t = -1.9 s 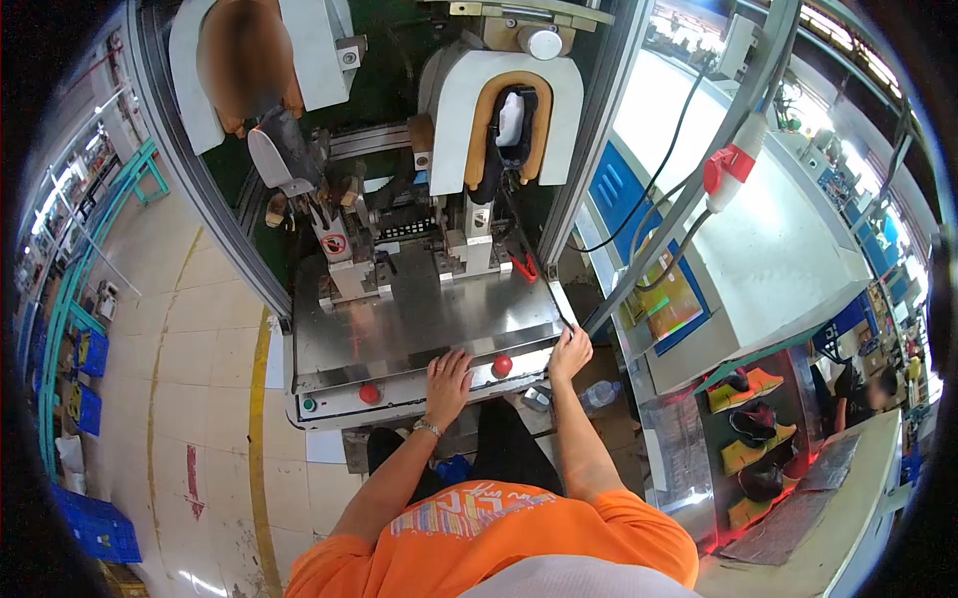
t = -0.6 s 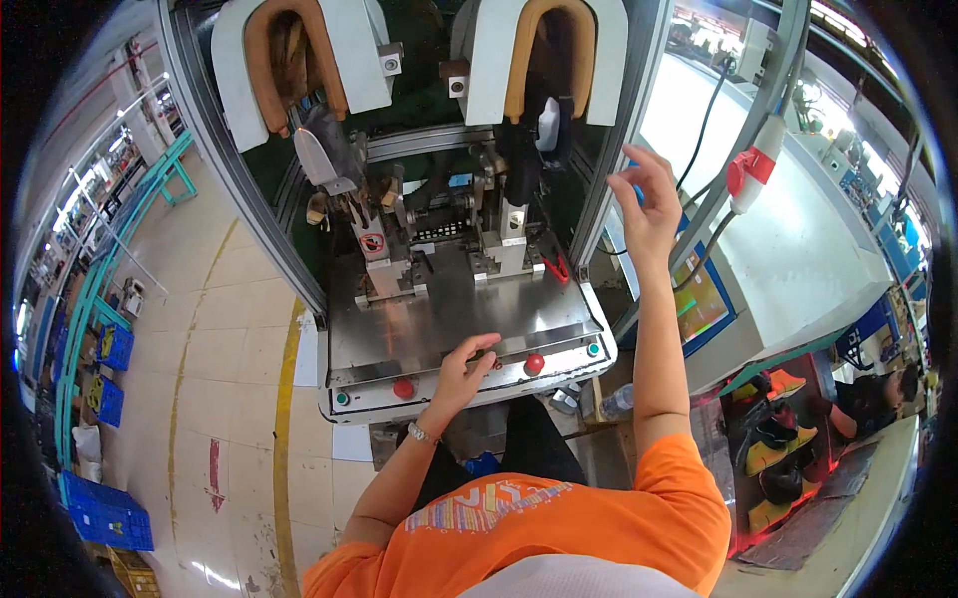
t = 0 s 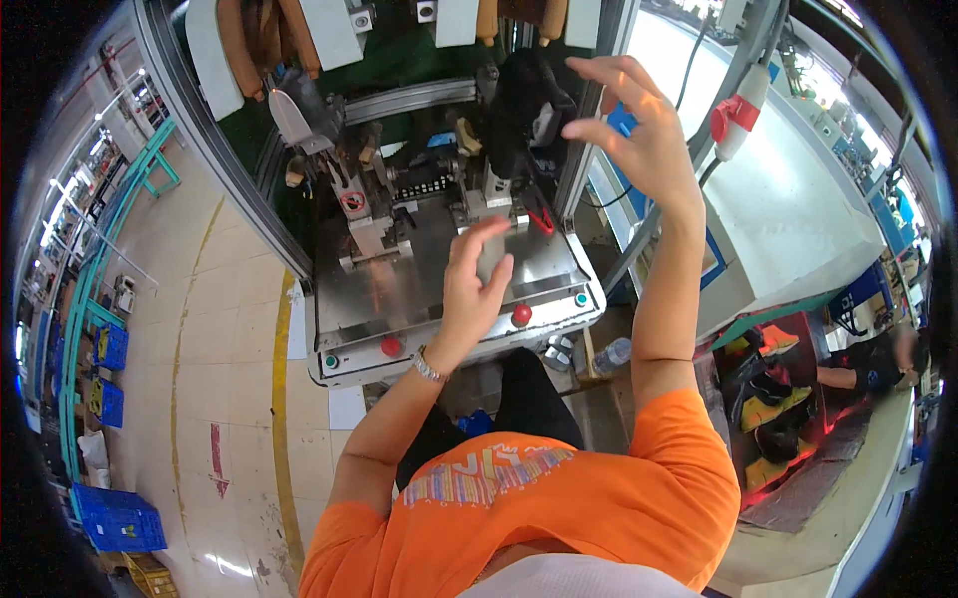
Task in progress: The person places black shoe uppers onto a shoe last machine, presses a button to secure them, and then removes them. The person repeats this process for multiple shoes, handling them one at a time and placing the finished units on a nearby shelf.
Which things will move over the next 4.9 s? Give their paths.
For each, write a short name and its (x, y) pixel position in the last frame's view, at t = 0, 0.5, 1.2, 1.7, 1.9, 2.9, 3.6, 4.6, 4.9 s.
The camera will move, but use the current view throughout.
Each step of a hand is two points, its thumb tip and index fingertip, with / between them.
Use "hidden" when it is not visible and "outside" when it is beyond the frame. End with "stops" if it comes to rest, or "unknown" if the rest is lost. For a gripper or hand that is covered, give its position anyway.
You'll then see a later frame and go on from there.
black leather shoe upper: (522, 114) (596, 253) (788, 399) (771, 335) (771, 335) hidden hidden hidden hidden
black leather shoe upper: (763, 386) (763, 386) (763, 386) (763, 386) (774, 367) (694, 294) (610, 241) (545, 125) (539, 120)
left hand: (511, 260)/(503, 227) (594, 294)/(576, 263) (740, 323)/(764, 286) (743, 309)/(774, 289) (750, 308)/(778, 288) (655, 258)/(651, 263) (546, 239)/(536, 225) (503, 147)/(491, 144) (521, 186)/(508, 162)
right hand: (576, 114)/(580, 74) (658, 291)/(707, 219) (792, 395)/(796, 396) (753, 358)/(761, 350) (749, 379)/(754, 370) (761, 279)/(748, 245) (618, 197)/(615, 198) (576, 161)/(538, 159) (551, 186)/(522, 182)

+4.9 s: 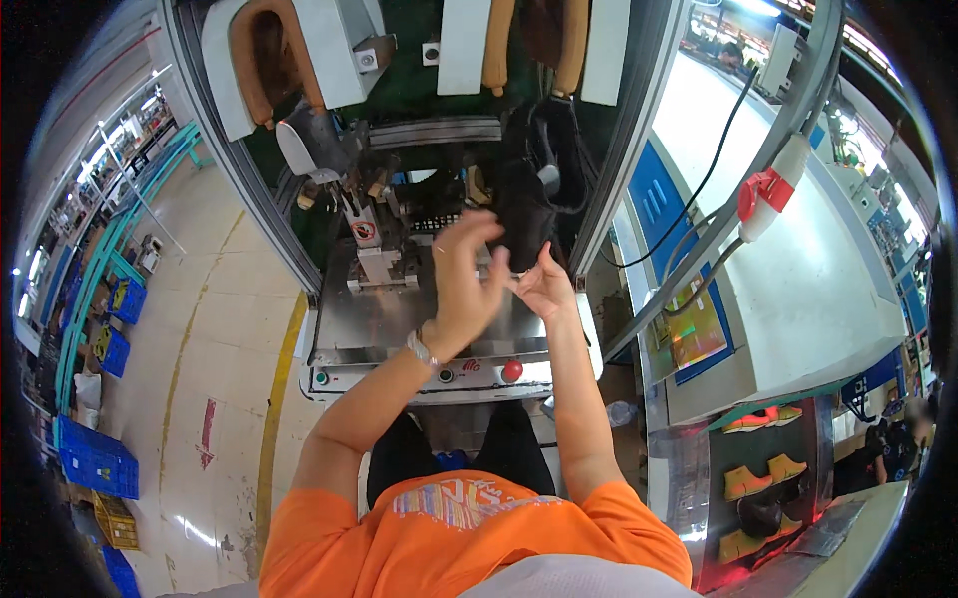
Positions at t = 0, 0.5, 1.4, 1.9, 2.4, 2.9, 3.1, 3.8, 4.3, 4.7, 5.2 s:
black leather shoe upper: (536, 179) (522, 171) (538, 167) (534, 163) (531, 141) stops
black leather shoe upper: (759, 514) (759, 514) (759, 514) (759, 514) (759, 514) (759, 514) (759, 514) (759, 514) (759, 514) (759, 514) (756, 484)
left hand: (504, 252)/(490, 227) (559, 280)/(563, 231) (542, 291)/(552, 252) (544, 293)/(553, 246) (508, 315)/(519, 291) (532, 336)/(544, 323) (534, 252)/(540, 244) (518, 221)/(530, 206) (471, 418)/(477, 414) (404, 416)/(405, 412) (503, 447)/(506, 447)
right hand: (551, 245)/(522, 237) (553, 232)/(533, 225) (544, 233)/(531, 229) (541, 232)/(526, 226) (569, 364)/(592, 360) (597, 358)/(606, 367) (604, 360)/(603, 367) (597, 363)/(596, 362) (703, 465)/(711, 466) (762, 457)/(780, 450) (778, 486)/(784, 483)

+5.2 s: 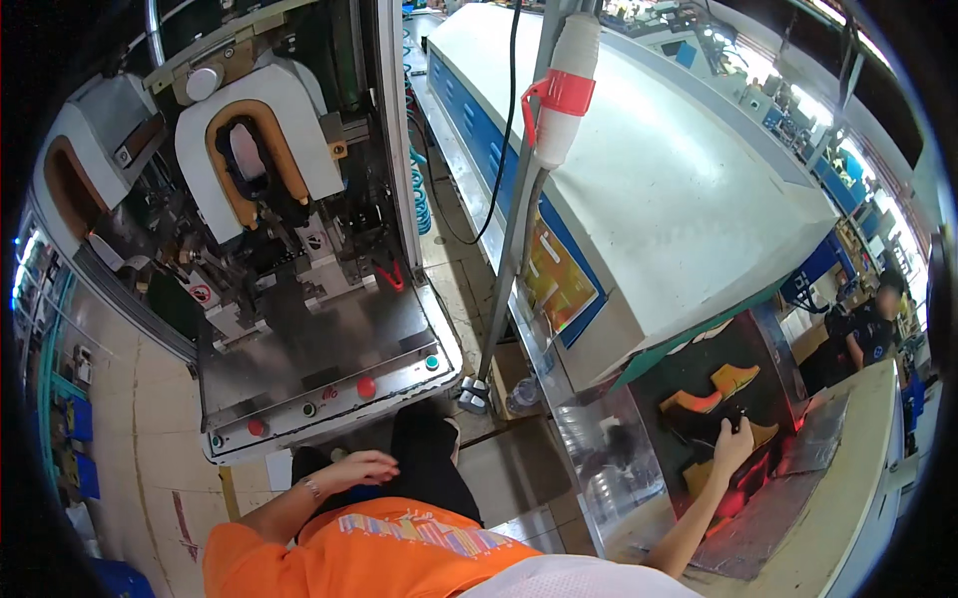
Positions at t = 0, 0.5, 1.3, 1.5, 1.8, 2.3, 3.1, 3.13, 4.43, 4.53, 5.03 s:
black leather shoe upper: (700, 426) (363, 384) (210, 438) (183, 443) (141, 378) (130, 257) (107, 243) (109, 243) (109, 255) stops
left hand: (387, 467)/(395, 465) (318, 357)/(362, 352) (207, 397)/(218, 366) (175, 424)/(186, 403) (125, 328)/(131, 324) (120, 230)/(122, 226) (123, 285)/(111, 263) (125, 290)/(113, 266) (142, 298)/(135, 276) (145, 301)/(138, 278) (146, 337)/(128, 315)
right hand: (728, 421)/(735, 416) (483, 425)/(476, 387) (229, 386)/(225, 375) (198, 380)/(199, 370) (164, 309)/(159, 305) (157, 191)/(159, 186) (207, 269)/(195, 271) (208, 269)/(195, 272) (218, 263)/(211, 261) (216, 260)/(209, 258) (221, 278)/(224, 273)

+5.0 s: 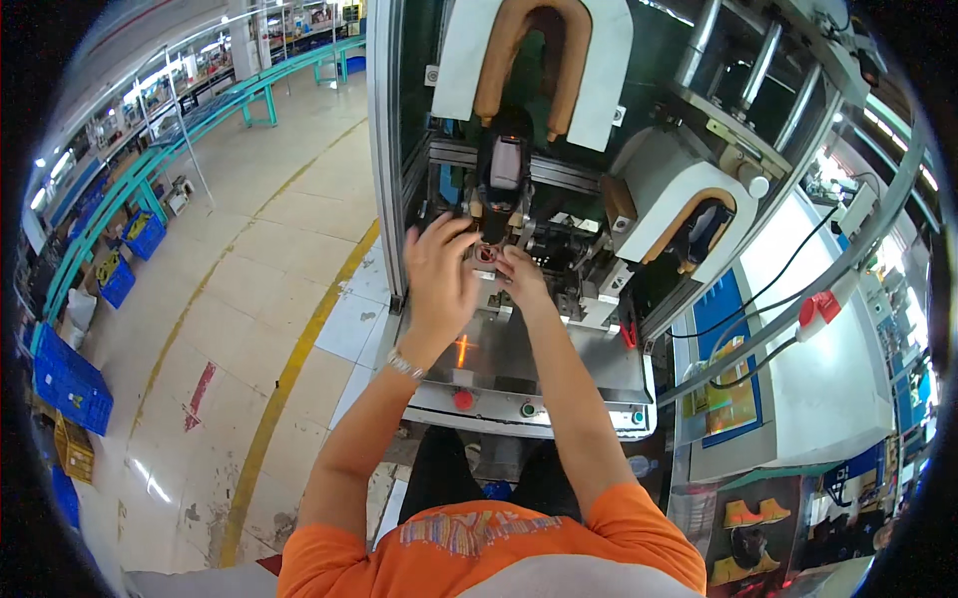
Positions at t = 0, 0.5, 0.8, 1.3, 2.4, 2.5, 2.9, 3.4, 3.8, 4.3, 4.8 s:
black leather shoe upper: (696, 235) (696, 235) (696, 235) (696, 235) (684, 347) (681, 374) (709, 457) (754, 519) (797, 486) stops
left hand: (460, 267)/(464, 232) (396, 388)/(365, 373) (388, 380)/(362, 361) (495, 373)/(494, 350) (673, 406)/(658, 355) (672, 427)/(672, 397) (677, 455)/(684, 452) (575, 463)/(577, 460) (586, 453)/(588, 443) (760, 468)/(791, 443) (754, 470)/(791, 442)
right hand: (506, 248)/(504, 244) (630, 343)/(627, 334) (709, 309)/(711, 301) (728, 227)/(739, 208) (716, 390)/(723, 374) (704, 421)/(728, 397) (698, 501)/(709, 478) (763, 508)/(761, 516) (718, 525)/(718, 536) (756, 594)/(763, 593) outside

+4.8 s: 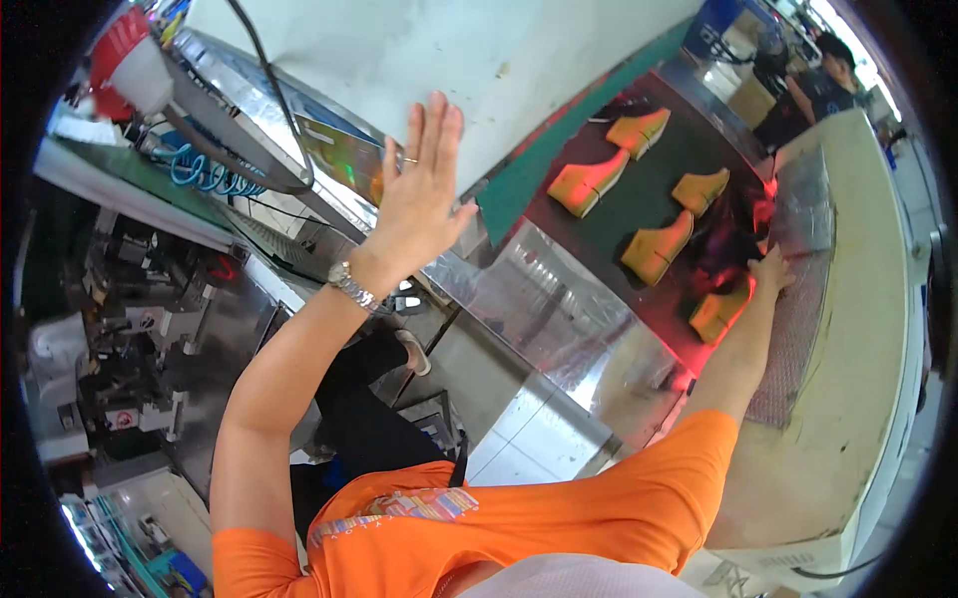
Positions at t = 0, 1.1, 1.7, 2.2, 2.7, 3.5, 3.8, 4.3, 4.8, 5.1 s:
black leather shoe upper: (730, 239) (127, 515) hidden hidden (63, 371) hidden (50, 408) (46, 412) hidden hidden
left hand: (471, 201)/(456, 109) (105, 392)/(126, 378) (138, 500)/(144, 495) (66, 444)/(72, 434) (59, 336)/(65, 320) (124, 391)/(78, 375) (128, 392)/(94, 375) (136, 387)/(102, 367) stops
right hand: (749, 268)/(774, 246) (247, 365)/(225, 340) (136, 495)/(138, 472) (57, 407)/(55, 397) (57, 254)/(60, 245) (145, 293)/(140, 300) (149, 294)/(143, 302) (153, 284)/(150, 296) stops

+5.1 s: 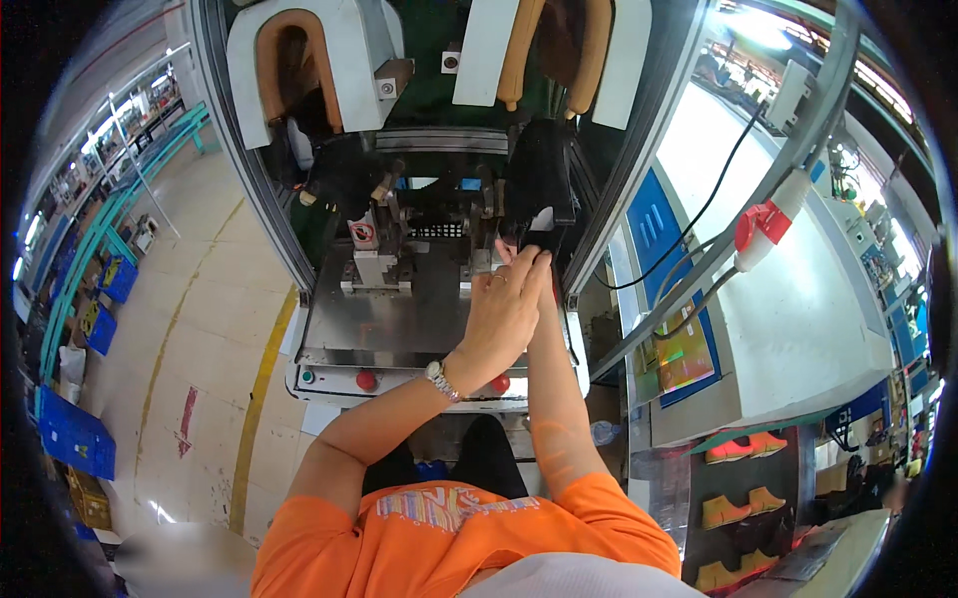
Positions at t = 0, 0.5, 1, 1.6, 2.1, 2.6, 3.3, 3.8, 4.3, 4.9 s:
black leather shoe upper: (329, 161) (329, 161) (329, 161) (329, 161) (329, 161) (329, 161) (329, 161) (329, 161) (329, 161) (303, 169)
black leather shoe upper: (540, 182) (536, 189) (536, 189) (549, 181) (542, 180) (533, 144) stops
left hand: (530, 299)/(542, 256) (534, 324)/(555, 274) (544, 294)/(551, 244) (545, 255)/(555, 240) (537, 261)/(549, 250) (536, 285)/(547, 255) (523, 249)/(525, 230) (518, 243)/(519, 224) (516, 239)/(531, 223) (356, 316)/(357, 310)
right hand: (535, 246)/(516, 245) (572, 361)/(590, 355) (558, 287)/(556, 278) (518, 240)/(508, 237) (524, 251)/(512, 244) (564, 304)/(572, 300) (584, 366)/(599, 373) (588, 370)/(595, 374) (591, 372)/(600, 374) (298, 121)/(302, 100)

